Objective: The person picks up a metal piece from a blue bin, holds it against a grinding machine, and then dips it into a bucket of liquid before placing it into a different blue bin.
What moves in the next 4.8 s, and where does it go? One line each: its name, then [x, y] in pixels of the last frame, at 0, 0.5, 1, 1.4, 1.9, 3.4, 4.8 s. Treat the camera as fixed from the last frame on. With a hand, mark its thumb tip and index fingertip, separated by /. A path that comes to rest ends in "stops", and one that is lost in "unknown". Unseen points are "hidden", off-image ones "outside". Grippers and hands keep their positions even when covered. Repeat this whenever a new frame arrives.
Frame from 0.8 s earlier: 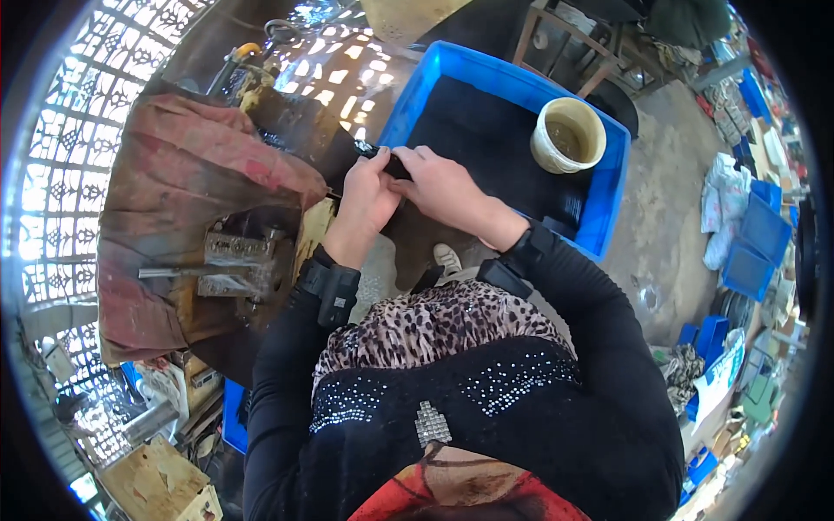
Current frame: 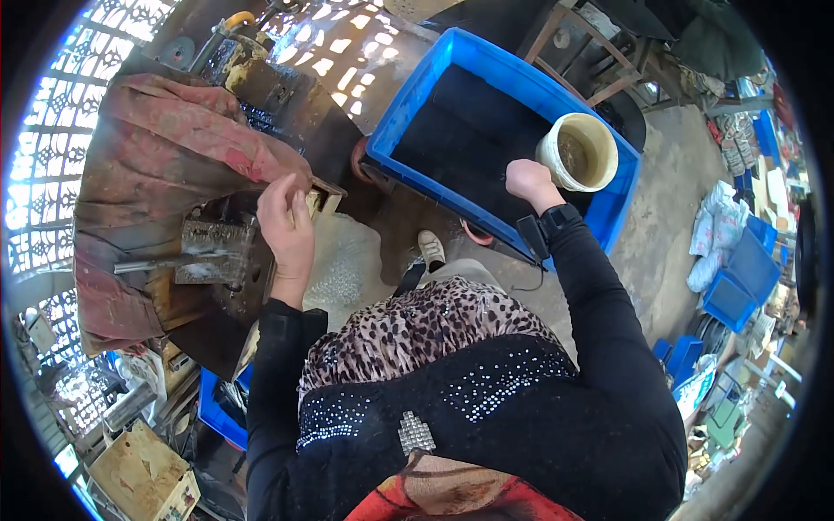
thin dark metal piece: [519, 138] [583, 145] [589, 150] [516, 104] [506, 100] hidden hidden
left hand: [299, 191]/[290, 175] [268, 196]/[254, 179] unknown
right hand: [516, 180]/[517, 184] [593, 162]/[591, 162] [596, 161]/[600, 166] [513, 114]/[517, 121] [493, 113]/[507, 119] [475, 114]/[496, 89] [51, 146]/[53, 117]

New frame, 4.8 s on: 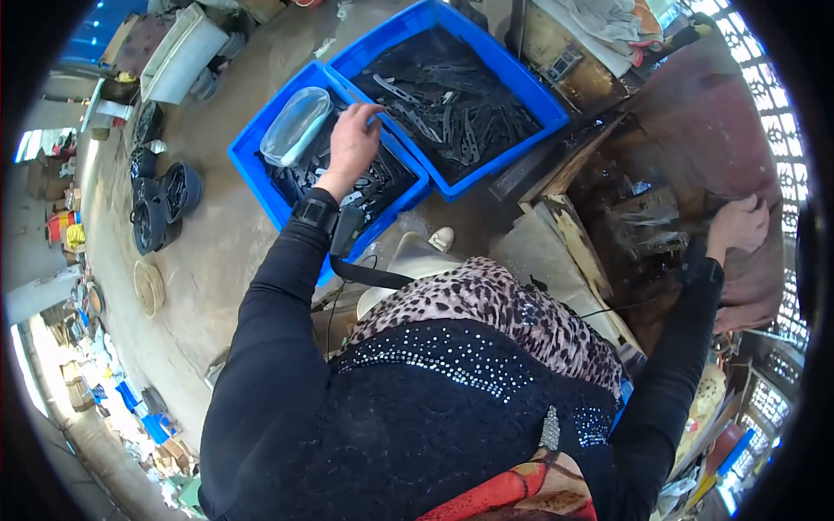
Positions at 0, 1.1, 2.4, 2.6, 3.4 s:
thin dark metal piece: hidden hidden [455, 124] [605, 157] [611, 212]
left hand: [379, 123]/[385, 108] [352, 156]/[354, 152] [435, 144]/[454, 137] [567, 166]/[590, 164] [588, 199]/[581, 196]
right hand: [755, 193]/[763, 202] [760, 228]/[764, 230] [699, 241]/[707, 226] [650, 276]/[654, 264] [570, 310]/[577, 308]

